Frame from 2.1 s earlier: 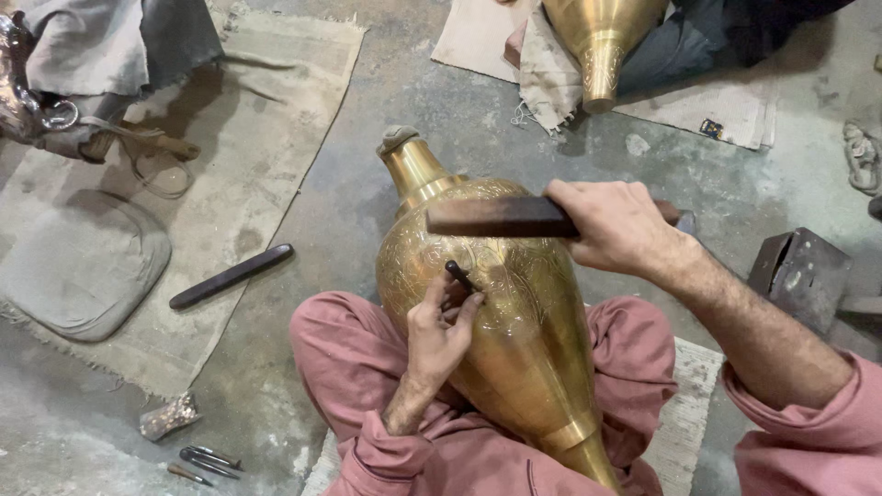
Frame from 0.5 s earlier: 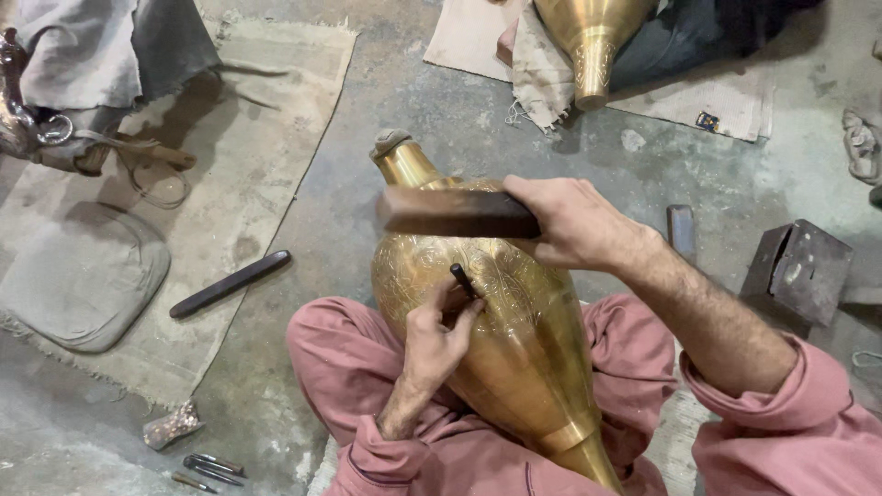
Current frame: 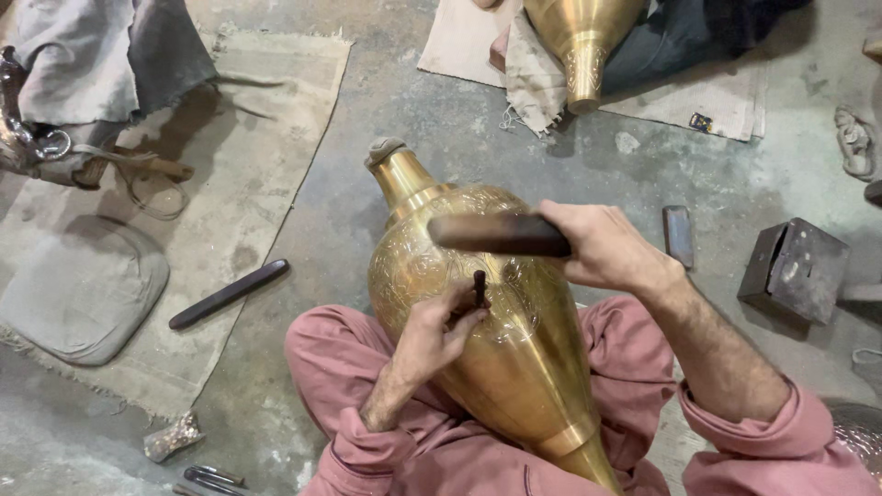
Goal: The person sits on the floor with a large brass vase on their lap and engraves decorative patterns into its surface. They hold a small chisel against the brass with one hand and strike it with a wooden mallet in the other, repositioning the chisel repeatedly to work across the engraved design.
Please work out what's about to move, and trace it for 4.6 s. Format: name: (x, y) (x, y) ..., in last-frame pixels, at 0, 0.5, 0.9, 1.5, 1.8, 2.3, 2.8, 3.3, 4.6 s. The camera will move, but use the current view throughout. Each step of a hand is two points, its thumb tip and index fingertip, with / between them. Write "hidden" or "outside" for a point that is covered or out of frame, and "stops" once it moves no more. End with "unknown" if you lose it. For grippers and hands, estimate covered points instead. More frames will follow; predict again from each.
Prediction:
small dark metal chisel: (480, 289) (495, 301) (513, 310) (507, 322) (478, 284) (285, 337) (324, 338) (350, 349) (344, 261)
flat wooden mallet with worn tip: (531, 236) (574, 273) (597, 305) (592, 320) (629, 312) (627, 335) (626, 334) (634, 341) (590, 317)
left hand: (480, 316)/(476, 281) (487, 320)/(501, 291) (487, 326)/(516, 302) (483, 330)/(518, 318) (469, 308)/(486, 287) (316, 332)/(290, 323) (350, 334)/(331, 329) (380, 349)/(366, 338) (348, 251)/(358, 249)
right hand: (550, 248)/(542, 228) (591, 274)/(589, 255) (595, 311)/(601, 294) (598, 336)/(603, 308) (593, 320)/(602, 304) (591, 324)/(599, 325) (590, 323)/(596, 321) (598, 327)/(601, 324) (566, 309)/(555, 305)

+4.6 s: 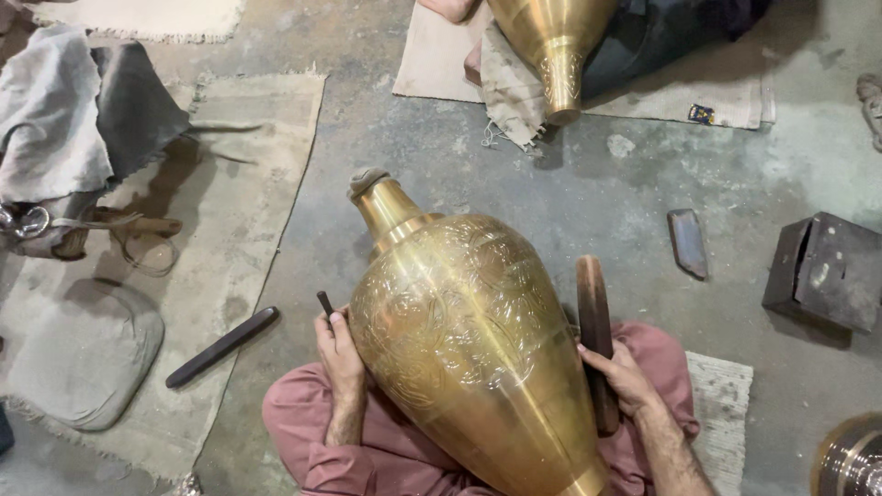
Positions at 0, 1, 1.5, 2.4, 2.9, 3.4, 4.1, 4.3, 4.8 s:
large engraved brass vase: (473, 351) (513, 313) (500, 316) (473, 354) stops
small dark metal chisel: (327, 307) (395, 251) (402, 239) (318, 289) (461, 298) (483, 281) (478, 280) (472, 281) (469, 284)
flat wooden mallet with worn tip: (597, 342) (626, 310) (625, 313) (613, 353) (623, 321) (599, 286) (546, 237) (544, 226) (540, 249)
left hand: (329, 297)/(342, 292) (408, 244)/(418, 238) (406, 233)/(424, 229) (329, 281)/(329, 271) (472, 324)/(467, 306) (481, 315)/(488, 269) (479, 314)/(477, 269) stops
right hand: (568, 335)/(558, 330) (610, 302)/(594, 303) (598, 298)/(582, 304) (575, 345)/(576, 328) (594, 343)/(610, 312) (619, 310)/(617, 277) (558, 275)/(564, 238) (557, 266)/(564, 234) (555, 273)/(561, 243)

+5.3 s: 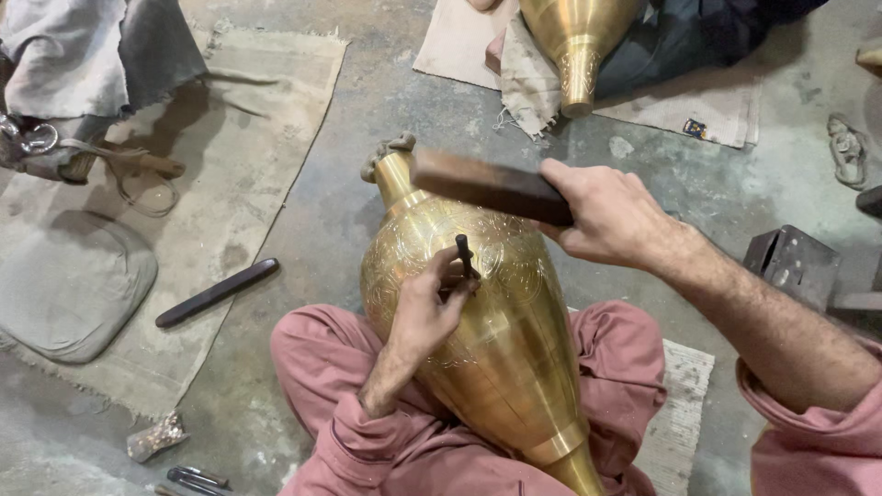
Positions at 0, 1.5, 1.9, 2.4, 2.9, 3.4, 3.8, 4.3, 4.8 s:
small dark metal chisel: (466, 256) hidden (447, 271) (479, 260) (515, 276) (454, 240) (441, 263) (447, 273) (450, 287)
flat wooden mallet with worn tip: (526, 197) (517, 245) (489, 223) (557, 224) (626, 278) (642, 319) (618, 322) (561, 262) (478, 249)
left hand: (476, 275)/(465, 239) (462, 289)/(439, 274) (469, 278)/(458, 260) (484, 279)/(484, 242) (493, 296)/(511, 277) (457, 270)/(461, 236) (457, 289)/(451, 261) (467, 287)/(455, 264) (466, 295)/(454, 282)
right hand: (549, 221)/(551, 196) (496, 254)/(497, 230) (503, 217)/(494, 202) (570, 236)/(557, 210) (579, 295)/(593, 281) (594, 320)/(607, 304) (586, 348)/(602, 363) (593, 276)/(586, 247) (509, 239)/(504, 222)

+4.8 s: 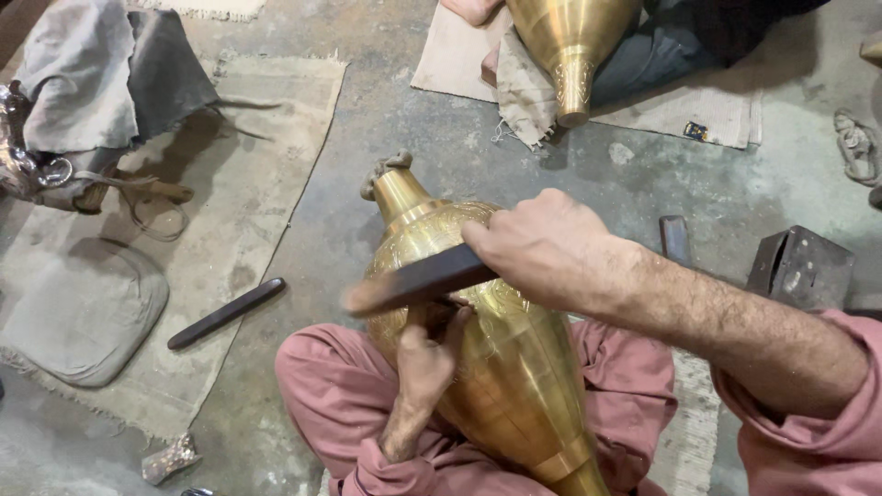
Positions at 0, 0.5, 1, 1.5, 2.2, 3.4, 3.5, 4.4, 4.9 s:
small dark metal chisel: (452, 302) (475, 285) (470, 281) (461, 294) (459, 272) (458, 280) (459, 286) hidden hidden
flat wooden mallet with worn tip: (475, 265) (527, 246) (516, 228) (485, 255) (557, 223) (491, 210) (508, 236) (498, 278) (465, 329)
left hand: (467, 309)/(456, 296) (475, 307)/(487, 288) (477, 304)/(478, 275) (481, 304)/(471, 286) (477, 284)/(467, 242) (472, 294)/(460, 256) (474, 295)/(465, 278) (468, 312)/(448, 297) (472, 332)/(458, 314)
right hand: (506, 253)/(500, 237) (577, 258)/(559, 232) (556, 253)/(559, 224) (535, 253)/(521, 231) (550, 278)/(554, 227) (526, 240)/(524, 204) (537, 247)/(528, 220) (515, 276)/(509, 259) (496, 303)/(499, 292)

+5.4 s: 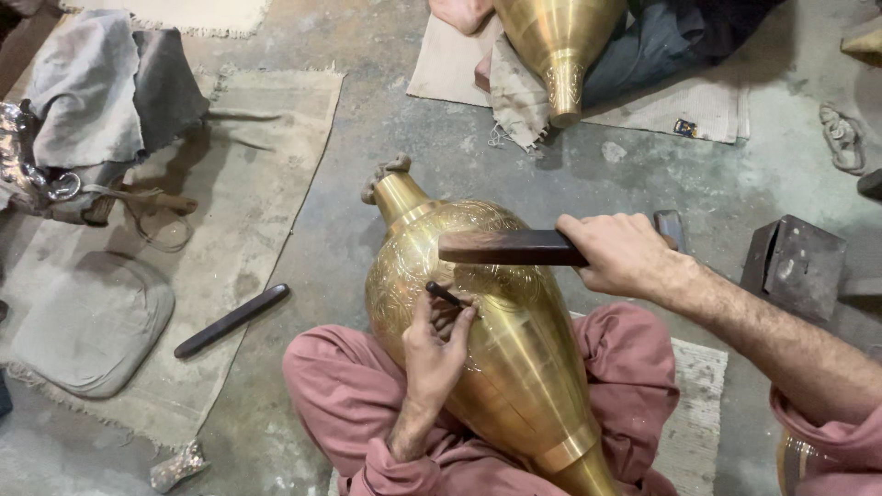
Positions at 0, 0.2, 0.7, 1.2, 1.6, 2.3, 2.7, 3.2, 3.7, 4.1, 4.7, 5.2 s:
small dark metal chisel: (446, 296) (442, 306) (459, 273) (456, 288) (441, 322) (472, 293) (481, 287) (470, 294) (459, 277) (473, 271) (478, 273) (471, 278)
flat wooden mallet with worn tip: (554, 248) (557, 249) (538, 222) (536, 223) (473, 260) (529, 244) (539, 246) (524, 255) (542, 253) (563, 234) (547, 211) (550, 199)
left hand: (473, 300)/(452, 270) (472, 302)/(446, 282) (478, 292)/(464, 250) (478, 300)/(465, 279) (470, 316)/(452, 304) (482, 303)/(481, 282) (490, 304)/(485, 267) (486, 307)/(482, 287) (478, 296)/(465, 250) (486, 297)/(481, 257) (484, 297)/(481, 258) (484, 295)/(476, 252)
right hand: (585, 259)/(570, 234) (591, 254)/(576, 233) (555, 244)/(554, 209) (556, 246)/(555, 211) (520, 272)/(498, 238) (552, 251)/(529, 228) (572, 260)/(555, 235) (564, 262)/(541, 241) (561, 280)/(549, 229) (576, 259)/(590, 227) (553, 247)/(565, 218) (553, 243)/(565, 213)

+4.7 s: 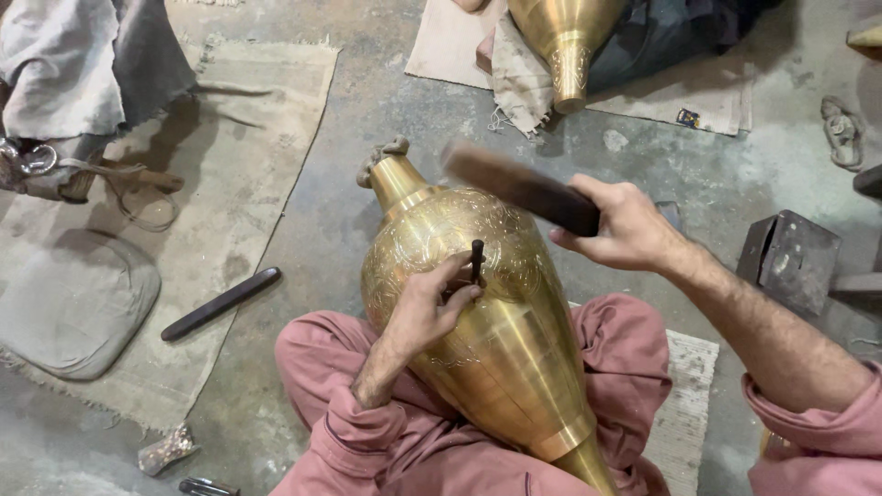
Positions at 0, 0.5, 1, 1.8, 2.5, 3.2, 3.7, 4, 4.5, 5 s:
small dark metal chisel: (477, 262) (470, 267) (465, 270) (453, 285) (453, 318) (454, 349) (445, 315) (439, 293) (465, 268) (471, 276)
flat wooden mallet with worn tip: (549, 200) (553, 188) (527, 206) (493, 235) (496, 300) (518, 347) (560, 301) (557, 252) (560, 203) (532, 223)
left hand: (483, 287)/(480, 247) (483, 284)/(476, 241) (475, 287)/(468, 246) (472, 294)/(457, 272) (472, 320)/(462, 310) (470, 325)/(459, 317) (464, 318)/(454, 314) (462, 299)/(446, 265) (475, 294)/(465, 254) (480, 299)/(470, 267)
right hand: (554, 237)/(566, 208) (555, 233)/(567, 203) (541, 246)/(552, 208) (527, 234)/(510, 214) (496, 285)/(494, 270) (519, 315)/(515, 306) (533, 299)/(545, 269) (583, 269)/(582, 239) (566, 243)/(578, 216) (553, 240)/(550, 218)

